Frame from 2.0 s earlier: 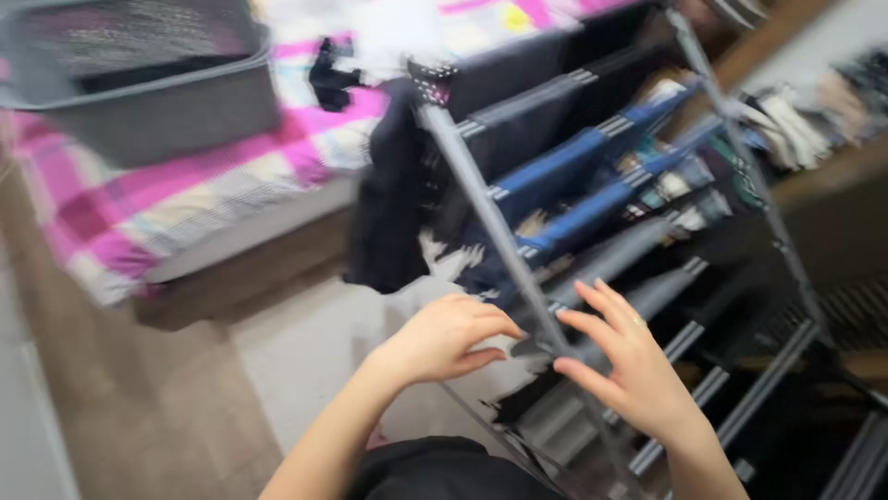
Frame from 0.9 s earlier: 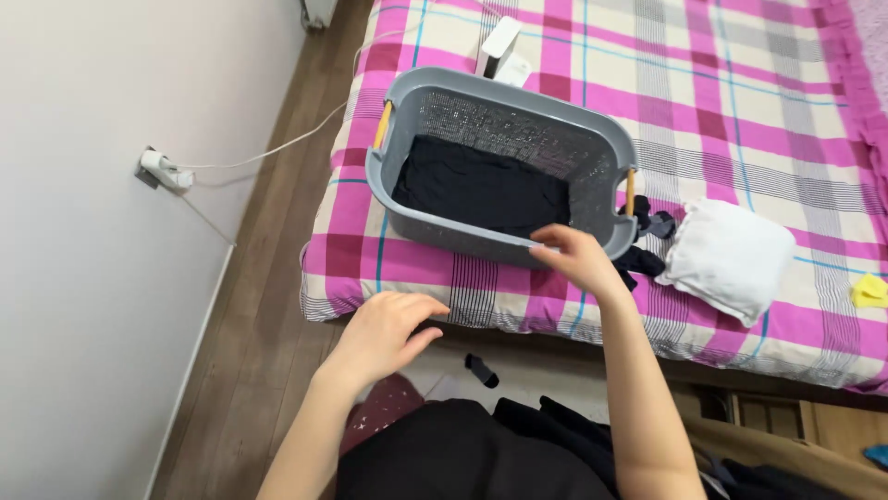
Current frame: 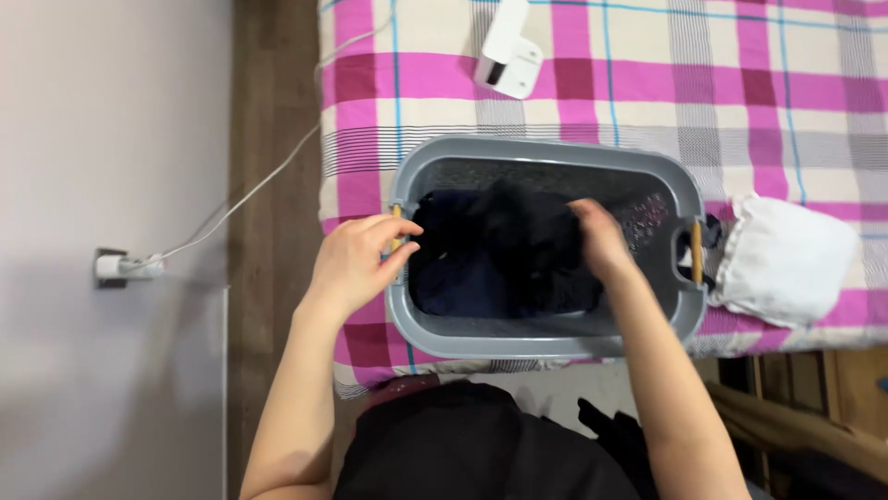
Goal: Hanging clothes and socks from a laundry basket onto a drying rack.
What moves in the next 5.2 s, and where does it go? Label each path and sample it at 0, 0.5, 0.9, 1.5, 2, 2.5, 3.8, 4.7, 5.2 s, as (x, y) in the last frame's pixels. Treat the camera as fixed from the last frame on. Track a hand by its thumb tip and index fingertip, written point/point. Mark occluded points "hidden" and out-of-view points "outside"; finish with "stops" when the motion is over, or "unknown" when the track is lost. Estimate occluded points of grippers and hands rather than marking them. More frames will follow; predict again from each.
black pinstriped garment: (538, 250) (811, 336) (782, 362) (776, 353) (820, 447) outside outside outside outside
navy blue garment: (455, 271) (455, 271) (542, 255) (555, 262) (534, 234) (534, 234) hidden hidden hidden
left hand: (415, 247)/(414, 235) (472, 260)/(456, 231) (597, 236)/(603, 236) (627, 234)/(629, 206) (770, 428)/(813, 386) outside outside outside outside
right hand: (582, 215)/(566, 210) outside outside/(880, 367) (861, 395)/(857, 358) (825, 454)/(813, 441) outside outside outside outside

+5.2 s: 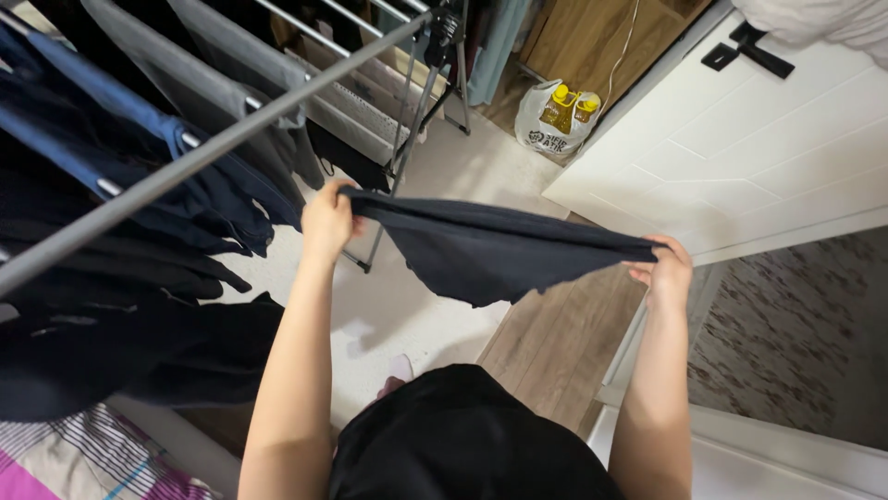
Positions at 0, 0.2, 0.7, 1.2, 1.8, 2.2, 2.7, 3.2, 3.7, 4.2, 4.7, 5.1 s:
black pinstriped garment: (493, 250) (507, 238) (578, 247) (545, 2) outside outside outside (382, 8) (424, 72) (403, 24) (411, 2) (407, 17)
left hand: (337, 190)/(342, 179) (363, 194)/(379, 178) (568, 194)/(598, 136) outside outside outside outside outside outside outside outside outside
right hand: (659, 249)/(647, 237) (652, 253)/(651, 233) (658, 217)/(665, 217) (477, 163)/(497, 122) (434, 55)/(430, 57) outside outside (519, 113)/(505, 106) (510, 134)/(513, 122) (488, 106)/(475, 71) (510, 75)/(519, 65) (493, 92)/(490, 76)

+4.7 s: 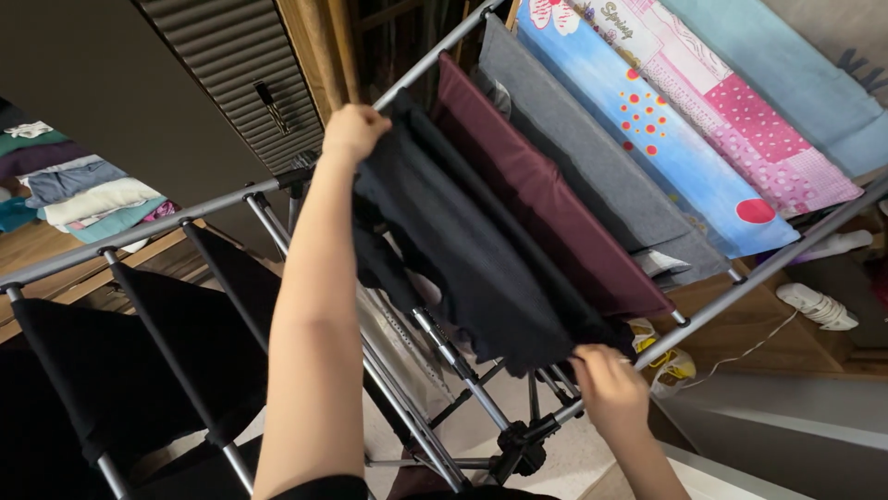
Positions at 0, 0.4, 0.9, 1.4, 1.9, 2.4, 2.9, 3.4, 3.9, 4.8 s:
black pinstriped garment: (465, 257) (460, 268) (387, 270) stops
left hand: (389, 115)/(380, 117) (397, 124)/(388, 113) (415, 190)/(413, 164) outside outside outside unknown
right hand: (572, 357)/(581, 350) (556, 372)/(553, 358) (528, 373)/(532, 357) (376, 497)/(371, 482) outside outside outside outside unknown

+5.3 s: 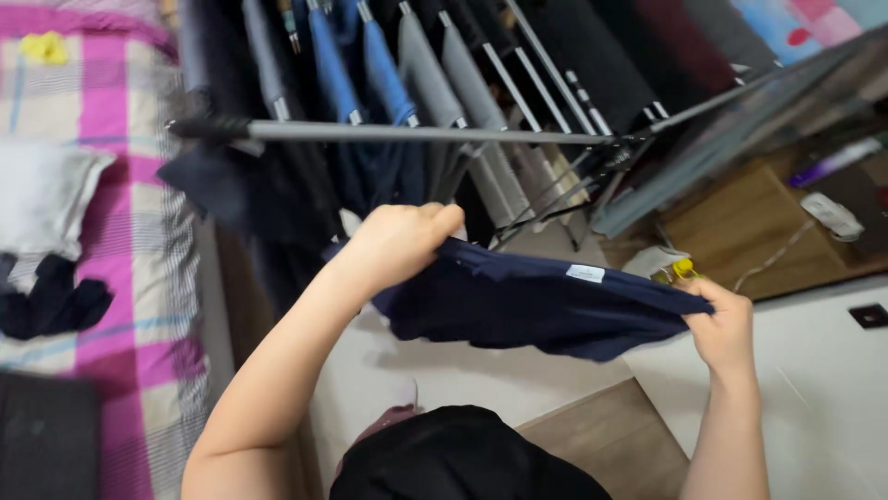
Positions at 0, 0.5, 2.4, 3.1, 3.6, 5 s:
navy blue garment: (520, 303) (667, 226) (861, 20) (651, 53) (613, 61) (609, 71)
left hand: (440, 249)/(445, 227) (618, 82)/(620, 87) outside outside outside outside
right hand: (675, 303)/(687, 312) (871, 282)/(873, 289) unknown

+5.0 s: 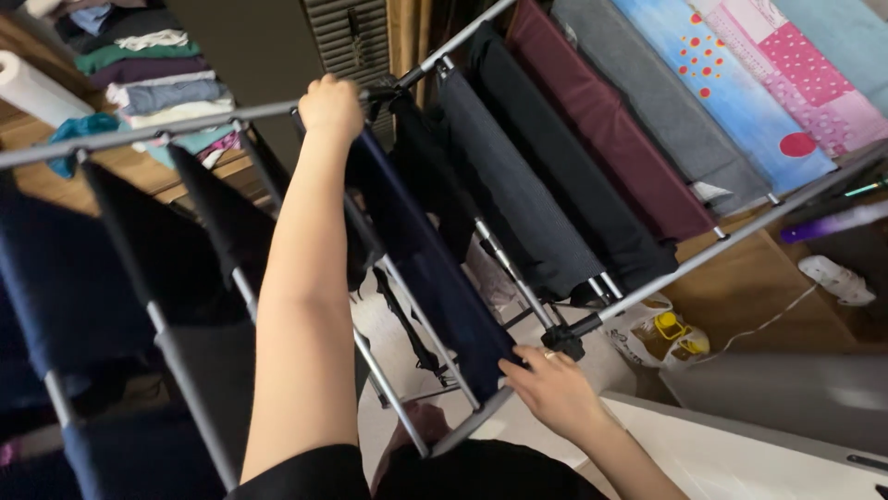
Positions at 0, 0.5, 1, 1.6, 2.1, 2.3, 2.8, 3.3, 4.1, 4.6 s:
navy blue garment: (423, 264) (355, 244) stops
left hand: (352, 107)/(349, 99) (267, 284)/(268, 215) outside outside outside outside outside outside outside outside
right hand: (512, 385)/(507, 366) (417, 444)/(422, 431) outside outside outside outside outside outside outside outside

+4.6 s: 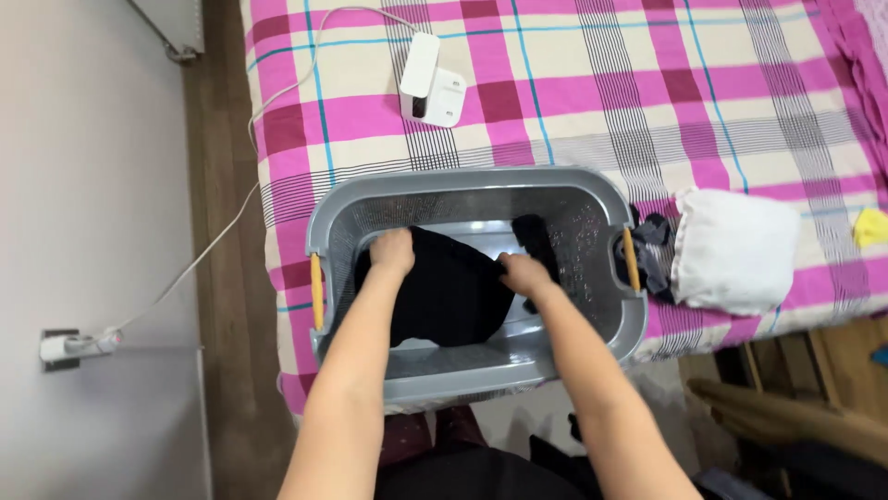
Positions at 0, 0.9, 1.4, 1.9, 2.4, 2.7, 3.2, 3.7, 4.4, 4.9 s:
black boxer shorts: (441, 289) outside outside outside outside outside outside outside outside outside
left hand: (407, 250)/(407, 242) outside outside outside unknown
right hand: (503, 279)/(502, 257) outside outside outside unknown

